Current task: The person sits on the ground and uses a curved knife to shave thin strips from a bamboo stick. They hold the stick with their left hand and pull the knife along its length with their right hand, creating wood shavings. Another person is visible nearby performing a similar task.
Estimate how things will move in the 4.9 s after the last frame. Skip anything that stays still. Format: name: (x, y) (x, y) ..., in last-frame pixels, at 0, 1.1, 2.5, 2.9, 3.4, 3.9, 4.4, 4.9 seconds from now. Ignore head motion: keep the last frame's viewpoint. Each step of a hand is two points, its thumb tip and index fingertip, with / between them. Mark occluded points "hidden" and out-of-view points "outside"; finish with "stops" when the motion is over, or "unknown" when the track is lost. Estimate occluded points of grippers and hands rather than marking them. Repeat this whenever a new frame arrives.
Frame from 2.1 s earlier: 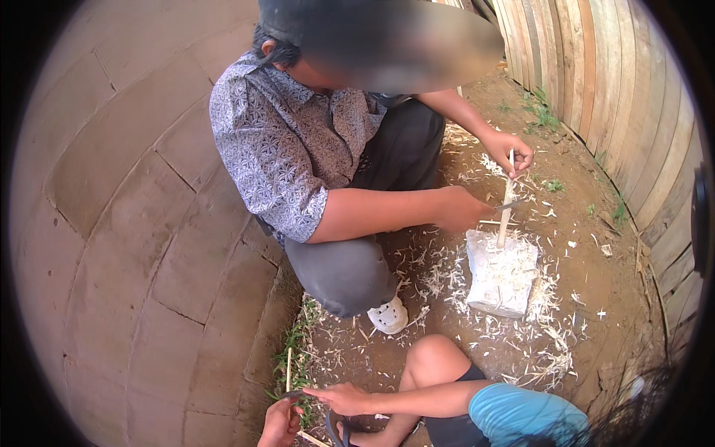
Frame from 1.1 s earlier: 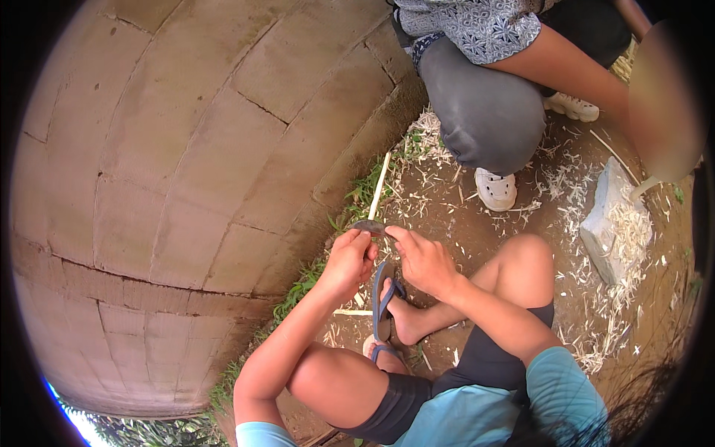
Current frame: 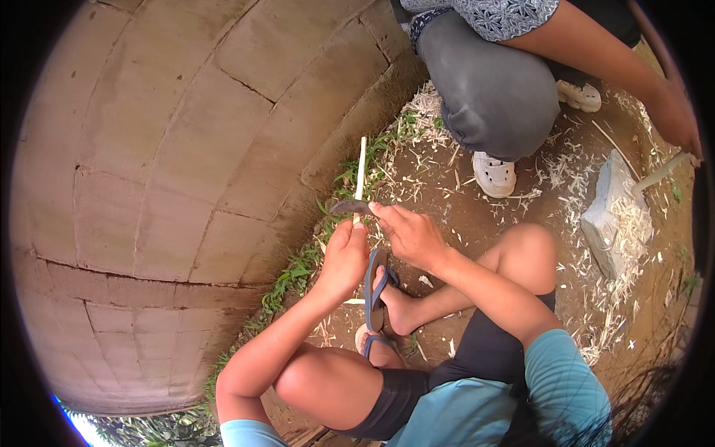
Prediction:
pale bamboo stick: (357, 216) (332, 229) (328, 211) (353, 215) (346, 222) (353, 226) (365, 228) (398, 244)
curved knife with wooden handle: (363, 208) (395, 190) (394, 206) (365, 218) (361, 215) (368, 217) (371, 222) (390, 191)
left hand: (361, 223)/(364, 233) (334, 242)/(342, 253) (327, 214)/(336, 219) (353, 226)/(365, 238) (347, 225)/(352, 232) (355, 228)/(363, 230) (364, 229)/(373, 239) (393, 248)/(399, 258)
right hand: (388, 222)/(372, 205) (394, 194)/(394, 193) (388, 218)/(391, 193) (381, 228)/(373, 213) (374, 224)/(370, 210) (373, 228)/(379, 212) (382, 231)/(386, 228) (400, 200)/(403, 200)

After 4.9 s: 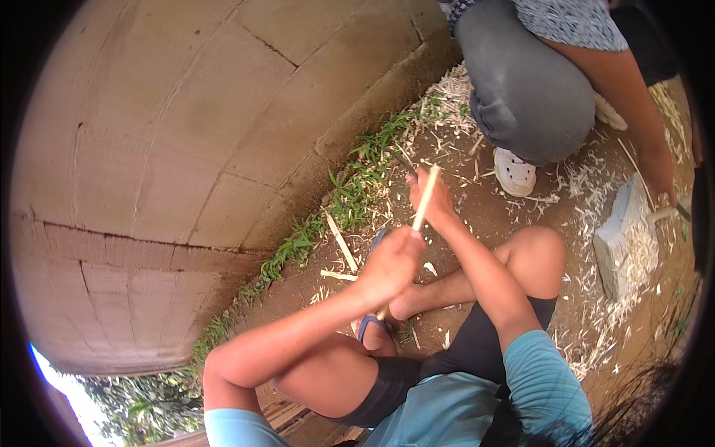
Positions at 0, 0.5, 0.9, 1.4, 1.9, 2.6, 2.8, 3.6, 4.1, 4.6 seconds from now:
pale bamboo stick: (416, 228) (354, 199) (404, 243) (361, 206) (354, 207) (359, 209) (395, 242) (362, 200) (365, 204) (365, 208)
curved knife with wooden handle: (410, 170) (368, 190) (451, 156) (377, 208) (372, 200) (365, 196) (444, 165) (397, 190) (384, 195) (373, 200)
left hand: (409, 231)/(414, 242) (346, 197)/(362, 204) (384, 237)/(394, 249) (359, 212)/(373, 215) (353, 209)/(365, 217) (356, 213)/(369, 216) (379, 236)/(392, 244) (358, 200)/(374, 199) (363, 207)/(375, 214) (364, 208)/(376, 213)
right hand: (420, 181)/(422, 181) (390, 207)/(382, 187) (443, 171)/(437, 157) (400, 225)/(388, 207) (389, 215)/(379, 196) (388, 211)/(377, 191) (439, 171)/(434, 161) (412, 213)/(404, 191) (403, 212)/(391, 190) (393, 218)/(382, 193)

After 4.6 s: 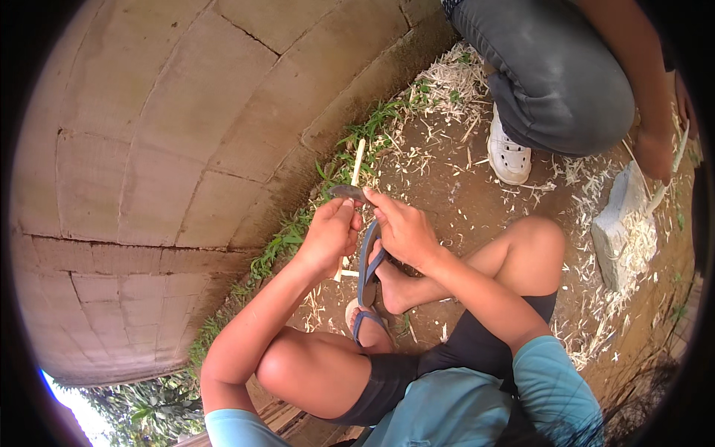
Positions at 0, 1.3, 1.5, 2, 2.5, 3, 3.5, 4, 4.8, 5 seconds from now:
pale bamboo stick: (351, 203) (347, 194) (365, 207) (364, 201) (358, 208) (427, 265) (352, 210) (371, 216) (357, 195) (357, 197)
curved knife with wooden handle: (359, 194) (375, 186) (381, 196) (396, 177) (369, 197) (435, 163) (368, 182) (388, 199) (384, 190) (380, 192)
left hand: (350, 203)/(363, 209) (350, 197)/(358, 203) (368, 201)/(380, 208) (382, 204)/(388, 215) (359, 204)/(368, 211) (409, 257)/(410, 264) (344, 203)/(358, 223) (369, 212)/(377, 238) (358, 192)/(374, 199) (358, 193)/(370, 212)
right hand: (381, 212)/(368, 187) (384, 188)/(390, 195) (386, 199)/(400, 202) (406, 172)/(416, 181) (377, 198)/(390, 201) (427, 160)/(432, 170) (374, 185)/(388, 191) (388, 203)/(407, 203) (403, 207)/(398, 185) (401, 210)/(391, 188)

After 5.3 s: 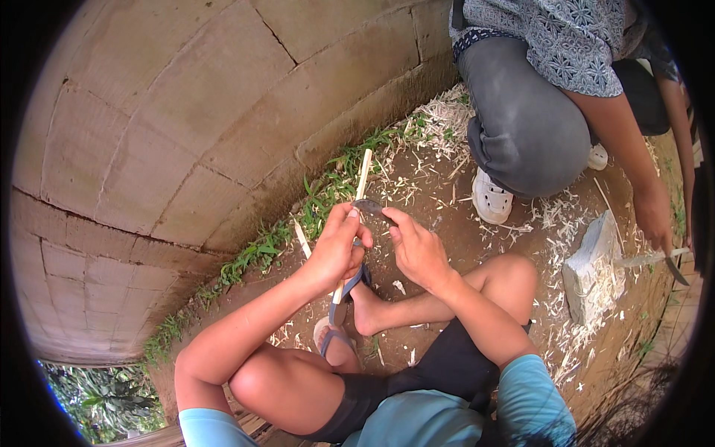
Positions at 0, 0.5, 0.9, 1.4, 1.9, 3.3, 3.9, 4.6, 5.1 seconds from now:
pale bamboo stick: (355, 212) (361, 227) (367, 223) (325, 233) (340, 223) (332, 234) (304, 235) (326, 254) (344, 235)
curved knife with wooden handle: (378, 211) (371, 216) (372, 213) (366, 187) (378, 187) (348, 210) (331, 231) (393, 173) (366, 223)
left hand: (355, 213)/(364, 215) (362, 234)/(362, 240) (367, 233)/(365, 237) (330, 239)/(334, 239) (341, 230)/(337, 233) (333, 244)/(325, 251) (299, 238)/(310, 251) (321, 245)/(330, 261) (339, 237)/(344, 253)
right hand: (394, 229)/(389, 209) (395, 235)/(385, 218) (394, 226)/(382, 210) (381, 208)/(377, 189) (393, 205)/(388, 187) (364, 226)/(358, 210) (349, 243)/(343, 223) (396, 193)/(396, 182) (384, 234)/(377, 215)

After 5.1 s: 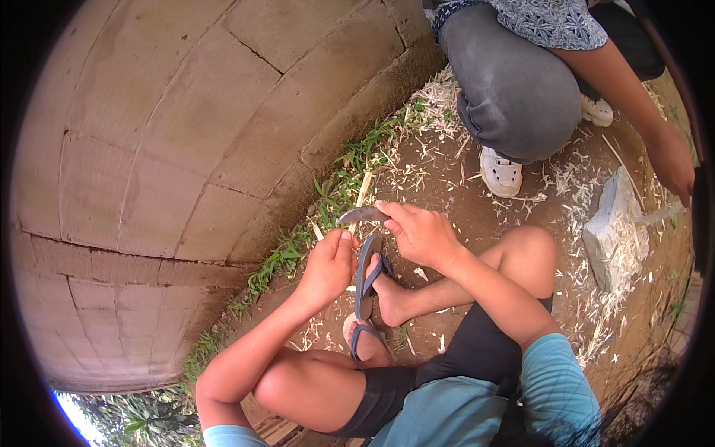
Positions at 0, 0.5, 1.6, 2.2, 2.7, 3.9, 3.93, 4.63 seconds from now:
pale bamboo stick: (352, 229) (347, 229) (362, 223) (378, 210) (361, 222) (377, 211) (377, 211) (367, 208)
curved knife with wooden handle: (373, 215) (369, 208) (375, 210) (395, 198) (380, 201) (394, 186) (395, 186) (399, 190)
left hand: (347, 231)/(355, 247) (343, 233)/(348, 247) (375, 229)/(377, 222) (378, 214)/(392, 224) (364, 224)/(375, 237) (374, 218)/(382, 222) (375, 217)/(383, 221) (369, 214)/(381, 217)
right hand: (392, 223)/(382, 205) (383, 214)/(378, 200) (388, 217)/(393, 206) (402, 204)/(410, 201) (389, 208)/(398, 205) (392, 194)/(395, 193) stops

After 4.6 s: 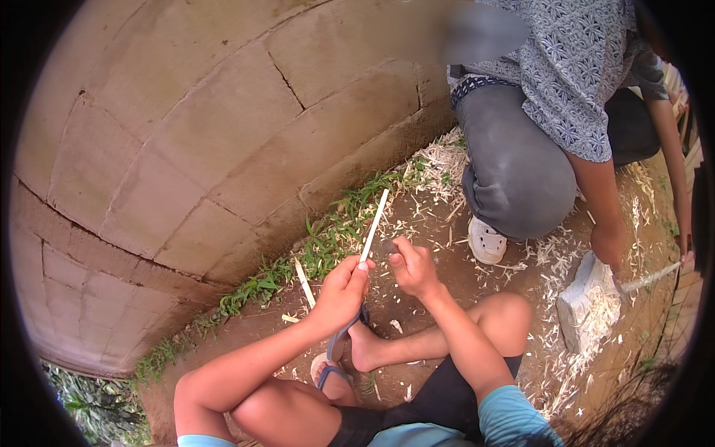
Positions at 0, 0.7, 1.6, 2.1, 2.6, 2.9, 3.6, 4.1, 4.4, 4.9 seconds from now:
pale bamboo stick: (363, 259) (364, 271) (359, 270) (363, 268) (361, 268) (364, 266) (374, 265) (372, 262) (373, 265) (441, 370)
curved knife with wooden handle: (394, 247) (384, 258) (364, 268) (382, 258) (375, 262) (383, 254) (396, 248) (390, 246) (393, 250) (464, 228)
left hand: (365, 266)/(375, 270) (359, 274)/(371, 284) (356, 270)/(369, 279) (359, 270)/(367, 283) (360, 268)/(368, 280) (360, 268)/(369, 280) (371, 268)/(384, 281) (369, 266)/(382, 277) (370, 270)/(383, 282) (439, 379)/(424, 397)
right hand: (389, 254)/(391, 247) (392, 268)/(392, 258) (381, 290)/(373, 256) (387, 271)/(389, 252) (383, 272)/(387, 258) (389, 267)/(395, 254) (396, 255)/(407, 241) (392, 249)/(386, 251) (393, 258)/(397, 247) (459, 227)/(454, 235)

